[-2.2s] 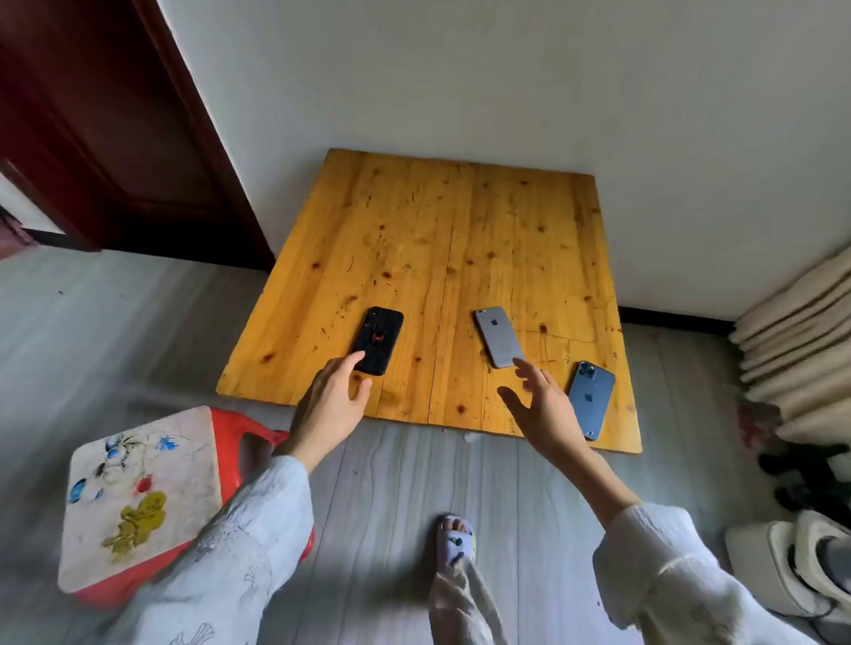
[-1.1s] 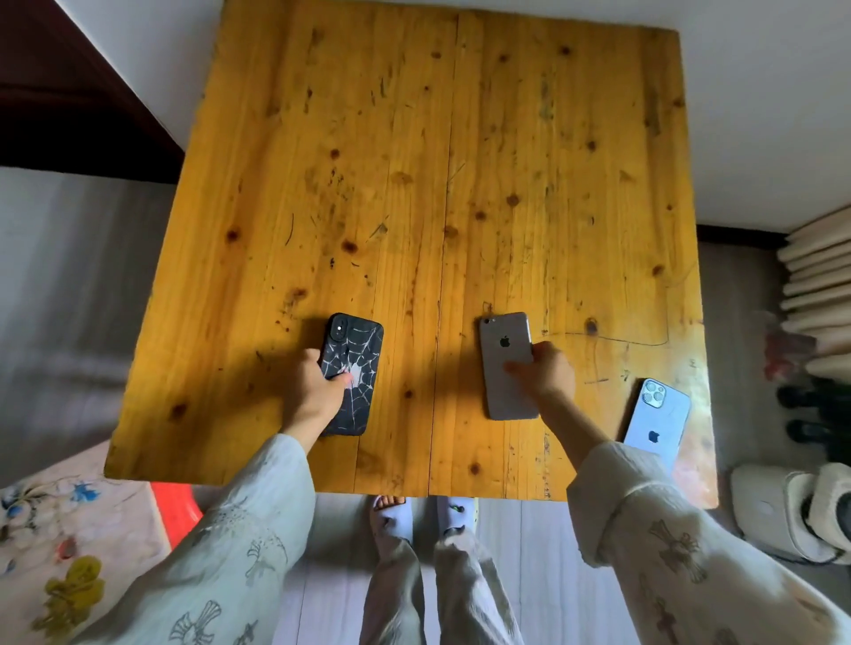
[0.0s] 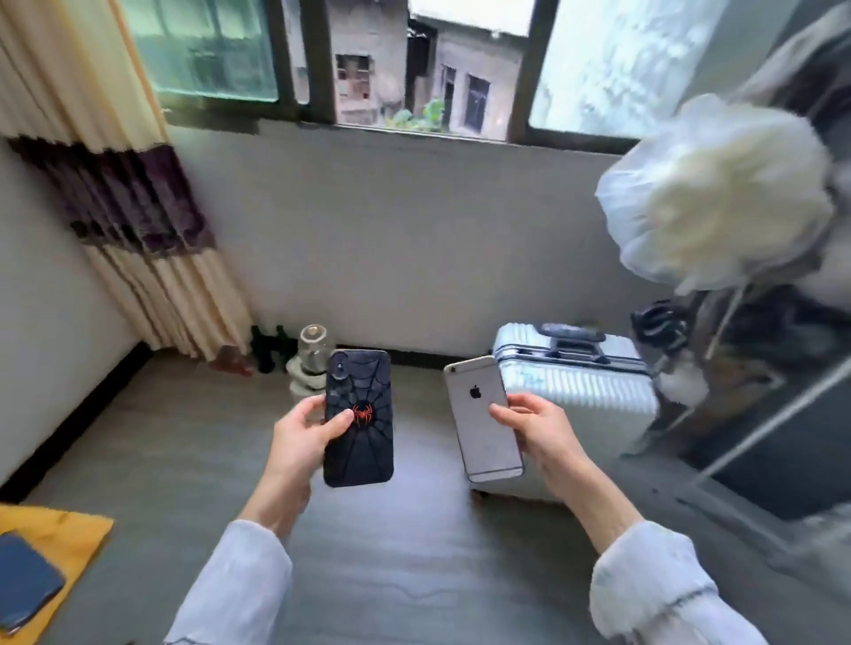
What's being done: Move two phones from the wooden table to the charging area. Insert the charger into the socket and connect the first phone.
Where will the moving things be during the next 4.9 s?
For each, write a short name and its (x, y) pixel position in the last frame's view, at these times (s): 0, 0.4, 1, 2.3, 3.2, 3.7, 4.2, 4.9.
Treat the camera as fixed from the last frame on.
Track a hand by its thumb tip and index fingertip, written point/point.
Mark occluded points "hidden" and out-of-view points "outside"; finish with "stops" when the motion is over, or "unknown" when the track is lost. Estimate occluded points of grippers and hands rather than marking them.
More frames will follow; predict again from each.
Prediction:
black phone with spider case: (359, 418) (777, 358) outside outside outside outside outside outside
silver iPhone: (483, 419) outside outside outside outside outside outside outside
left hand: (354, 417)/(346, 397) (763, 356)/(762, 340) outside outside outside outside outside outside
right hand: (487, 410)/(488, 405) outside outside outside outside outside outside outside

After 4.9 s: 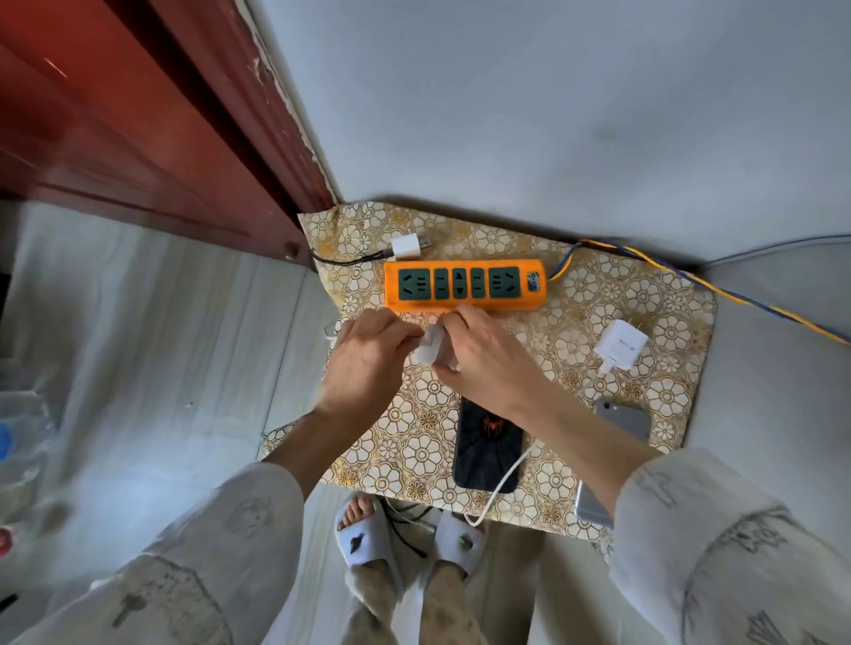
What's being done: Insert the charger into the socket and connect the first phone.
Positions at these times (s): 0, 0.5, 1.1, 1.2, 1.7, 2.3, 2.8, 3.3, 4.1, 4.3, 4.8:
large white charger plug: (431, 344) (468, 315) (476, 261) (476, 266) (468, 273) stops
white charging cable: (332, 332) (415, 315) (378, 286) (377, 291) (383, 298) (384, 297) (359, 307) (362, 399) (169, 381) (369, 467) hidden
left hand: (410, 338)/(414, 334) (404, 331)/(394, 296) (397, 419)/(355, 332) (393, 418)/(356, 332) (395, 419)/(355, 333) (390, 407)/(360, 331) (351, 328)/(356, 329) (318, 329)/(351, 301) (190, 354)/(237, 373) (233, 452)/(287, 384) (240, 575)/(285, 614)
right hand: (435, 357)/(440, 323) (455, 339)/(469, 295) (475, 279)/(474, 230) (476, 288)/(472, 241) (472, 297)/(467, 252) (462, 295)/(458, 250) (417, 398)/(418, 374) (353, 417)/(337, 418) (274, 550)/(257, 506) (353, 527)/(324, 505) (379, 594)/(366, 497)

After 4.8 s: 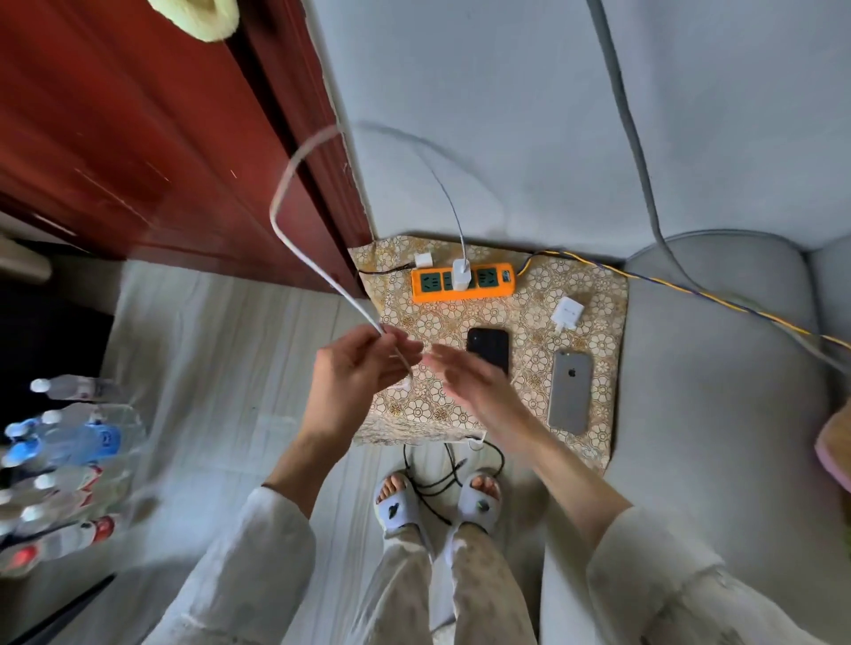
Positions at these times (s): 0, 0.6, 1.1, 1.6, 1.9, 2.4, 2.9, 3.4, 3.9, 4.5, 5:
white charging cable: (332, 283) (463, 330) (343, 308) (387, 362) (435, 359) (450, 412) (486, 510) (497, 424) (507, 456) (500, 411) (524, 398)
left hand: (389, 338)/(408, 339) (402, 385)/(410, 343) (398, 328)/(415, 329) (350, 345)/(365, 346) (384, 413)/(391, 431) (444, 380)/(450, 387) (501, 493)/(511, 483) (494, 354)/(509, 372) (521, 452)/(531, 470) (456, 377)/(457, 368) (477, 370)/(467, 367)
right hand: (432, 366)/(422, 344) (459, 345)/(448, 334) (459, 390)/(439, 421) (494, 330)/(485, 328) (497, 349)/(483, 355) (491, 478)/(483, 483) (503, 368)/(486, 386) (510, 459)/(493, 468) (524, 359)/(500, 375) (523, 362)/(517, 363) (517, 375)/(507, 379)

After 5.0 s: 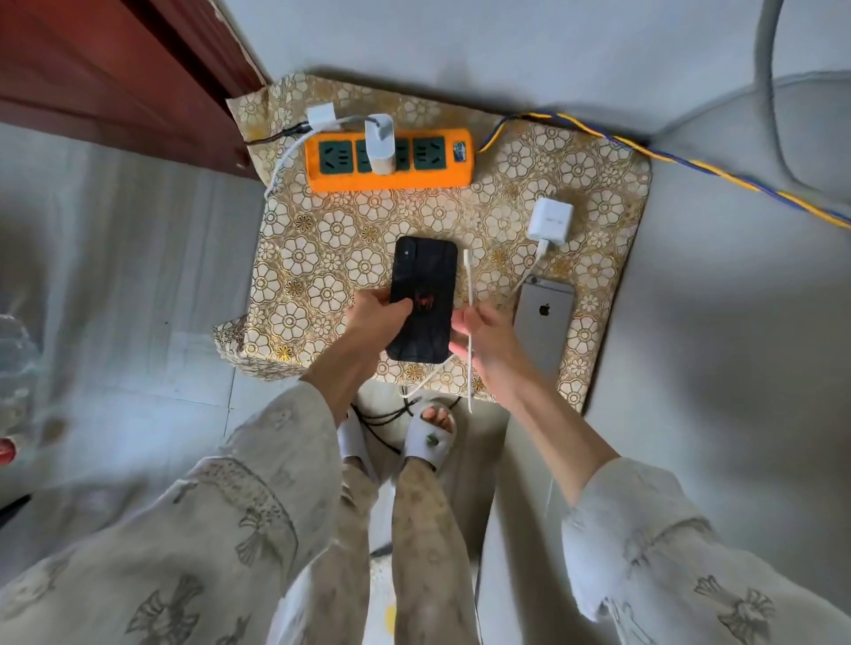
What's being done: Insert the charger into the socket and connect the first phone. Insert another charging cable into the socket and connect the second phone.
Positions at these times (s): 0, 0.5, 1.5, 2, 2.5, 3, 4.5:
black phone with spider case: (422, 299) (376, 317) (326, 323) (313, 302) (348, 294) (334, 304) (290, 297)
white charging cable: (471, 346) (467, 346) (409, 395) (396, 403) (426, 404) (304, 432) (304, 432)
small white charger plug: (320, 117) (320, 117) (320, 117) (320, 117) (320, 117) (320, 117) (306, 88)
black multi-head charging cable: (386, 419) (386, 419) (386, 419) (386, 419) (386, 419) (386, 419) (350, 400)
left hand: (408, 302)/(397, 295) (376, 324)/(380, 316) (335, 326)/(354, 317) (326, 319)/(332, 298) (357, 309)/(358, 296) (318, 314)/(312, 292) (310, 91)/(304, 83)
right hand: (464, 312)/(446, 319) (454, 300)/(431, 297) (392, 349)/(382, 354) (388, 352)/(373, 366) (409, 343)/(407, 356) (374, 325)/(374, 316) (402, 179)/(409, 129)

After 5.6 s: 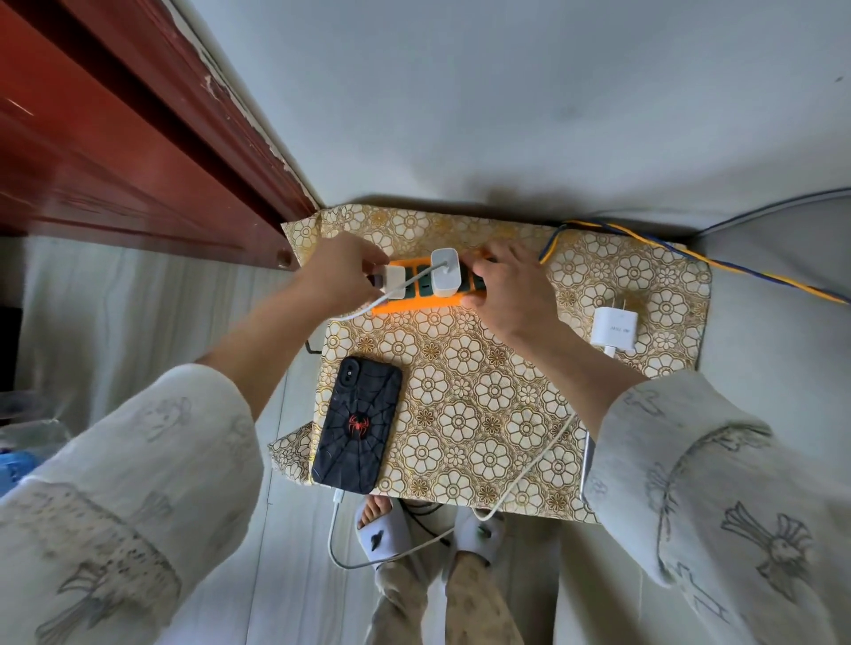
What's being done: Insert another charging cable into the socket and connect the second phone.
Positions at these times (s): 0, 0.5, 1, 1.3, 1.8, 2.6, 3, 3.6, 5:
small white charger plug: (392, 281) (402, 279) (402, 279) (410, 279) (405, 279) stops
black multi-head charging cable: (420, 515) (428, 515) (427, 512) (425, 511) (428, 511) (324, 330) (356, 384) (171, 474) hidden
left hand: (384, 296)/(387, 262) (404, 278)/(402, 251) (399, 282)/(399, 251) (402, 276)/(406, 267) (403, 270)/(398, 262) (325, 346)/(330, 352) (288, 321)/(323, 311) (156, 501)/(184, 505) unknown
right hand: (463, 294)/(464, 252) (463, 296)/(463, 250) (463, 295)/(463, 248) (463, 295)/(463, 248) (461, 293)/(462, 246) (381, 417)/(385, 377) (317, 440)/(296, 450) (301, 538)/(297, 490) unknown

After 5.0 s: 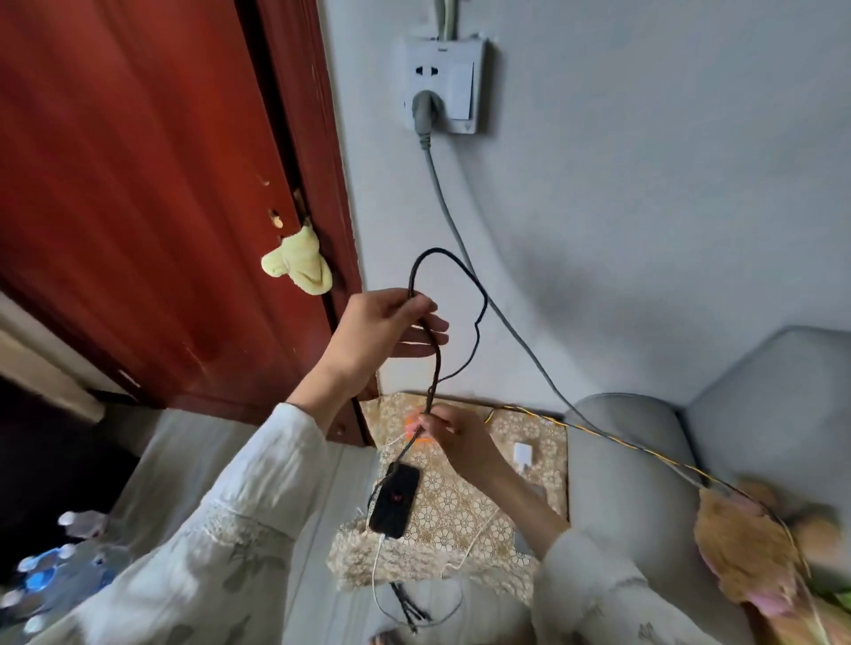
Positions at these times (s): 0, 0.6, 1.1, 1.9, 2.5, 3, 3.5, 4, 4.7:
black multi-head charging cable: (419, 306) (425, 266) (471, 280) (441, 252) (468, 288) (469, 287) (435, 265) (469, 318) (477, 354)
left hand: (424, 296)/(438, 310) (412, 319)/(427, 331) (421, 257)/(430, 236) (423, 166)/(437, 168) (439, 294)/(447, 312) (432, 296)/(428, 267) (360, 249)/(382, 270) (464, 336)/(473, 349) (449, 304)/(456, 299)
right hand: (417, 415)/(418, 431) (466, 261)/(441, 274) (457, 297)/(439, 304) (442, 334)/(434, 334) (482, 297)/(476, 305) (497, 307)/(488, 314) (505, 320)/(502, 328) (511, 305)/(523, 283) (461, 346)/(450, 347)

